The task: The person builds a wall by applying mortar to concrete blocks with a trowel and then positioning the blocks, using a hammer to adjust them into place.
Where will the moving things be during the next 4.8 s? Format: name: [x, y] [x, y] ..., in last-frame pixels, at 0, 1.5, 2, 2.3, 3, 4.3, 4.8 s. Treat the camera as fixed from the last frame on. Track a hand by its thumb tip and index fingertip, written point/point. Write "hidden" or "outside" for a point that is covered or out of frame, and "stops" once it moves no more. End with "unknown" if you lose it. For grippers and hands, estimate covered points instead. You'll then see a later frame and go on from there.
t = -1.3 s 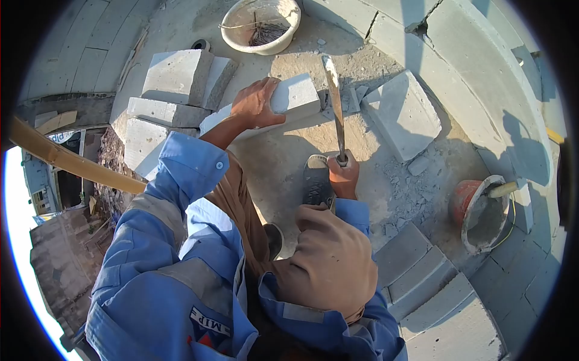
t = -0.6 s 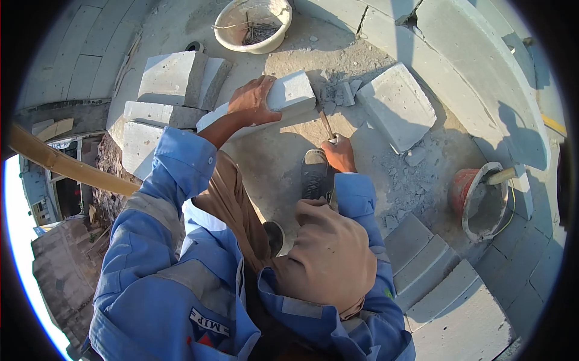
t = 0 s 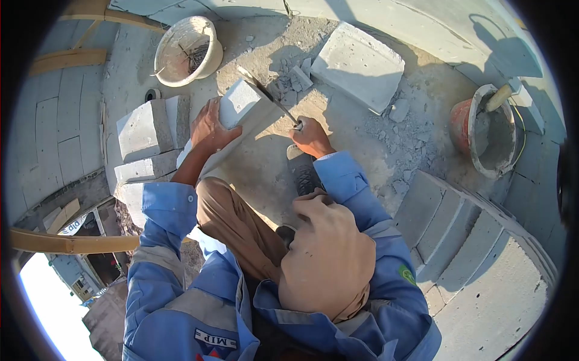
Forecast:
grey concrete block: [232, 125] [233, 126] [233, 126] [233, 126] [231, 125] [232, 123] [219, 126]
machete with orange handle: [273, 101] [268, 75] [274, 94] [270, 93] [261, 59] [259, 90] [272, 88]
right hand: [295, 129]/[300, 128] [290, 125]/[294, 119] [293, 127]/[295, 120] [291, 123]/[295, 118] [288, 123]/[294, 119] [284, 124]/[291, 120] [294, 126]/[302, 126]

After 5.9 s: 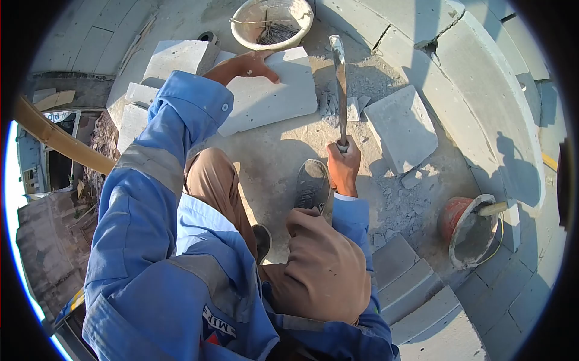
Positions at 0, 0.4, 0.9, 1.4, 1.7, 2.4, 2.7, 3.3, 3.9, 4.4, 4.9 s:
grey concrete block: [261, 93] [261, 94] [267, 97] [267, 97] [267, 95] [273, 97] [274, 103] [282, 186] [448, 197] [517, 197] [503, 206]
machete with orange handle: [342, 97] [324, 96] [337, 84] [326, 89] [320, 100] [359, 120] [398, 134] [397, 140] [397, 140] [397, 140] hidden
trowel with wooden handle: [487, 210] [487, 210] [487, 210] [487, 210] [487, 210] [487, 210] [487, 210] [487, 210] [474, 223] [463, 233] [465, 231]
left hand: [275, 83]/[277, 58] [275, 86]/[277, 55] [276, 89]/[276, 57] [276, 88]/[277, 55] [275, 86]/[276, 52] [276, 95]/[274, 56] [259, 112]/[269, 67] [265, 217]/[234, 134] [464, 238]/[425, 142] [528, 237]/[523, 157] [511, 230]/[507, 171]
right hand: [332, 144]/[336, 146] [323, 138]/[327, 139] [323, 132]/[326, 133] [323, 133]/[326, 135] [322, 142]/[327, 142] [363, 156]/[375, 158] [406, 171]/[419, 174] [426, 257]/[416, 259] [501, 202]/[488, 201] [469, 240]/[462, 244] [471, 233]/[460, 245]

